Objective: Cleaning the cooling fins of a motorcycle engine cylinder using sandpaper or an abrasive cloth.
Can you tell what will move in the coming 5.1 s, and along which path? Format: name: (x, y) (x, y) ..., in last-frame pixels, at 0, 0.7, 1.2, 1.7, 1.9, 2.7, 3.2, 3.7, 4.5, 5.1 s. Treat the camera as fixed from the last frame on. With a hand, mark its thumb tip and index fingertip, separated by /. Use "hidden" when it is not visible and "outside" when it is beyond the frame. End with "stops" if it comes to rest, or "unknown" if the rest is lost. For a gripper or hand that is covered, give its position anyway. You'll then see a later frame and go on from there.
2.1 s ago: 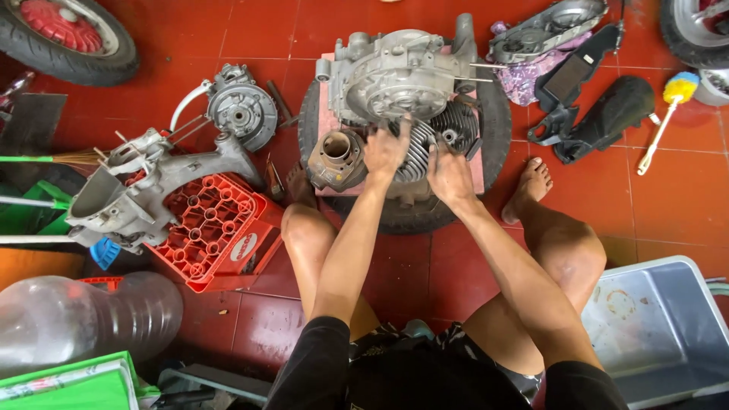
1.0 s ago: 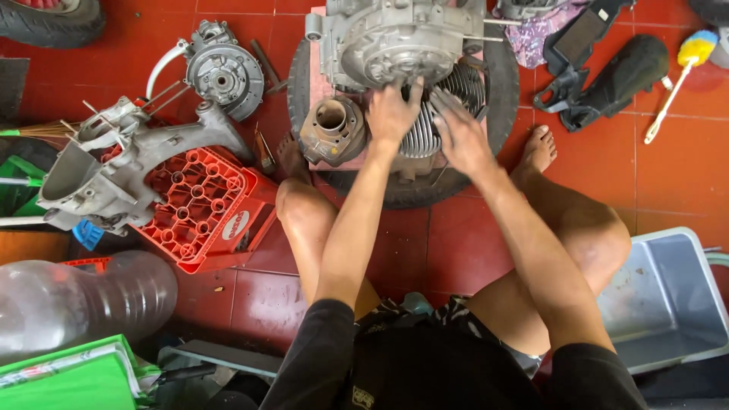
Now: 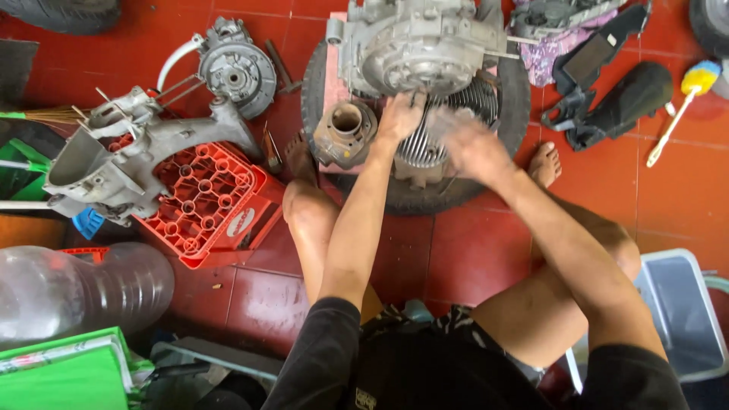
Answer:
piece of sandpaper: (440, 120) (467, 101) (432, 133) (471, 114) (453, 119) (459, 112) (458, 113) (457, 113) (450, 118) (443, 151)
right hand: (438, 139)/(437, 128) (467, 116)/(463, 100) (431, 154)/(420, 137) (460, 130)/(460, 124) (437, 136)/(443, 120) (454, 117)/(455, 108) (450, 117)/(449, 109) (443, 121)/(445, 113) (438, 137)/(446, 113) (427, 168)/(433, 147)

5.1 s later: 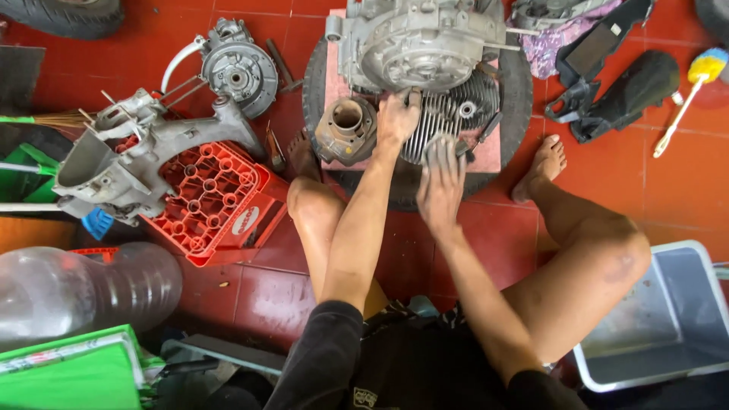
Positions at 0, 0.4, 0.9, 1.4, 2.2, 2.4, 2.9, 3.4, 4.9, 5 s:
piece of sandpaper: (441, 148) (437, 156) (441, 144) (459, 152) (454, 132) (447, 126) (446, 118) (446, 110) (435, 101) (436, 103)
right hand: (425, 166)/(431, 144) (421, 173)/(429, 151) (425, 157)/(431, 136) (458, 170)/(450, 169) (428, 156)/(453, 128) (417, 153)/(445, 123) (423, 141)/(445, 114) (443, 104)/(453, 108) (437, 108)/(441, 114) (429, 109)/(439, 118)

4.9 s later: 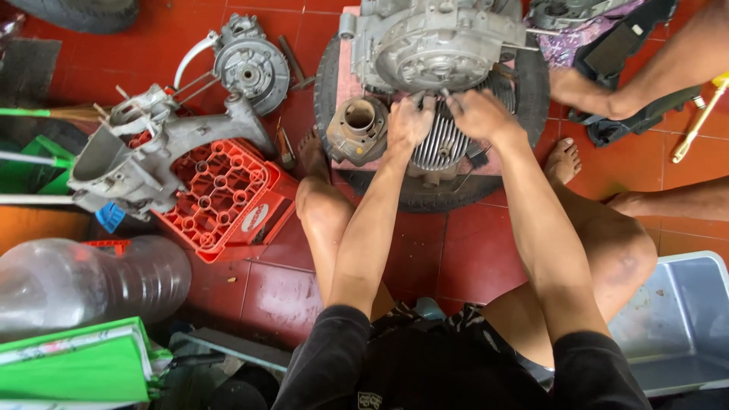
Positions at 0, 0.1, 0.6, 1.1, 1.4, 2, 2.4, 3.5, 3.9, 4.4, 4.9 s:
silver finned cylinder head: (437, 134) (439, 136) (435, 132) (436, 134) (435, 133) (430, 127) (424, 127) (429, 130) stops
piece of sandpaper: (449, 98) (450, 99) (447, 87) (456, 98) (459, 107) (472, 111) (459, 105) (463, 111) (461, 113) (459, 117) (460, 123)
left hand: (430, 101)/(427, 98) (427, 102)/(423, 100) (426, 100)/(422, 98) (425, 102)/(418, 99) (430, 97)/(424, 96) (411, 89)/(403, 90) (418, 89)/(395, 96) (431, 103)/(414, 93) (433, 105)/(416, 94) (432, 101)/(412, 94) (432, 100)/(417, 87)
right hand: (450, 104)/(454, 110) (443, 106)/(452, 115) (453, 99)/(451, 103) (456, 102)/(457, 106) (465, 118)/(464, 127) (472, 109)/(465, 121) (459, 110)/(456, 114) (453, 129)/(454, 115) (455, 139)/(459, 117) (448, 133)/(450, 136) (457, 149)/(461, 129)

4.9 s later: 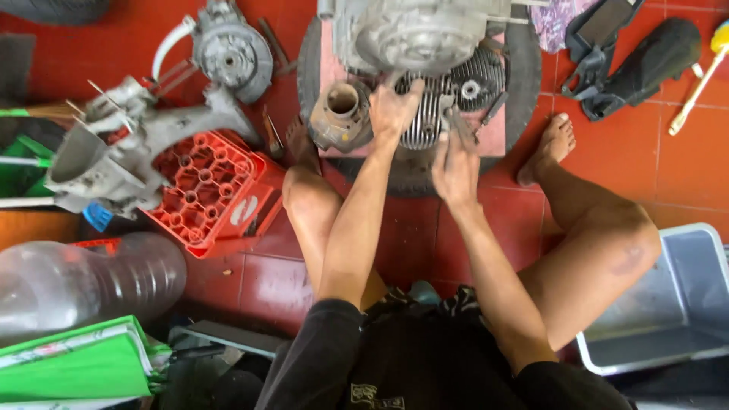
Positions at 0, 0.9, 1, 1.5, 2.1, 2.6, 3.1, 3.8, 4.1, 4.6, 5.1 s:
piece of sandpaper: (448, 108) (438, 127) (439, 116) (446, 96) (448, 100) (441, 97) (436, 163) (429, 95) (449, 74) (464, 104) (468, 85)
left hand: (419, 85)/(404, 71) (423, 78)/(402, 74) (424, 78)/(401, 79) (424, 82)/(408, 75) (426, 86)/(408, 82) (419, 83)/(404, 71) (421, 83)/(404, 78) (412, 84)/(397, 71) (411, 74)/(391, 74) (411, 73)/(386, 77) (435, 76)/(383, 74)
right hand: (445, 136)/(449, 114) (425, 150)/(431, 128) (429, 140)/(434, 117) (438, 116)/(441, 95) (437, 119)/(442, 96) (431, 126)/(439, 98) (431, 180)/(433, 158) (449, 114)/(438, 93) (461, 84)/(460, 83) (469, 113)/(465, 113) (465, 85)/(458, 78)

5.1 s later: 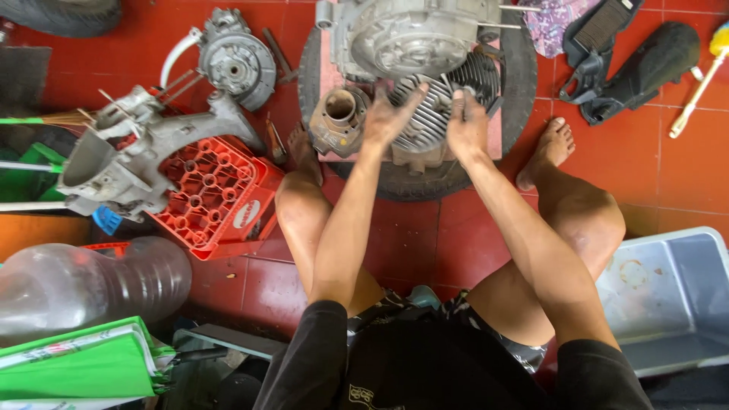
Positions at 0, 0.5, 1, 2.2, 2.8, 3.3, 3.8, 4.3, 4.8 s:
silver finned cylinder head: (420, 114) (428, 107) (419, 102) (409, 105) (406, 104) (412, 102) (407, 102) stops
piece of sandpaper: (461, 95) (462, 89) (464, 82) (444, 83) (445, 84) (445, 84) (440, 80) (439, 85) (425, 81)
left hand: (427, 86)/(380, 84) (420, 81)/(405, 88) (392, 76)/(386, 75) (397, 78)/(384, 81) (387, 76)/(377, 76) (376, 77)/(379, 79) (368, 81)/(378, 85) (371, 78)/(378, 81) (378, 75)/(377, 82)
right hand: (458, 95)/(452, 88) (486, 60)/(464, 69) (458, 92)/(458, 99) (449, 96)/(440, 80) (432, 99)/(430, 105) (443, 98)/(438, 114) (451, 112)/(448, 67) (434, 119)/(439, 71) (429, 105)/(423, 76)

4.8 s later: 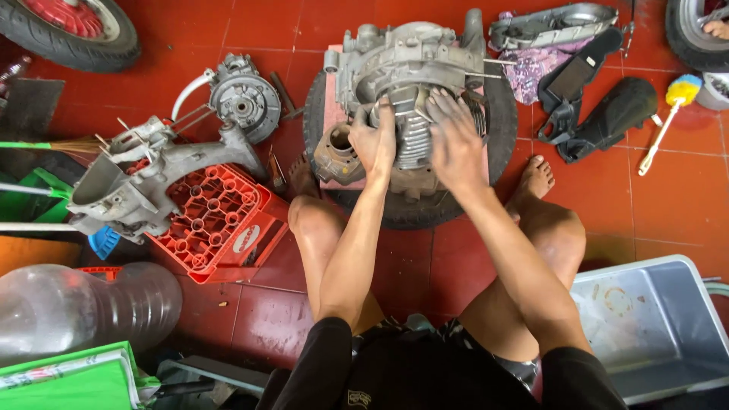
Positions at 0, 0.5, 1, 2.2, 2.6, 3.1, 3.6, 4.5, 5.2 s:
piece of sandpaper: (428, 105) (434, 98) (417, 110) (414, 121) (423, 104) (422, 100) (423, 100) (442, 103) (457, 106)
left hand: (385, 101)/(383, 109) (383, 99)/(381, 107) (381, 98)/(380, 107) (376, 101)/(380, 113) (366, 103)/(378, 112) (364, 103)/(369, 108) (359, 94)/(363, 105) (359, 101)/(362, 105) (366, 104)/(373, 101)
right hand: (432, 125)/(426, 101) (435, 115)/(431, 96) (426, 134)/(415, 119) (420, 138)/(411, 131) (431, 136)/(417, 119) (437, 124)/(422, 105) (437, 121)/(425, 101) (431, 112)/(424, 118) (457, 116)/(441, 127)

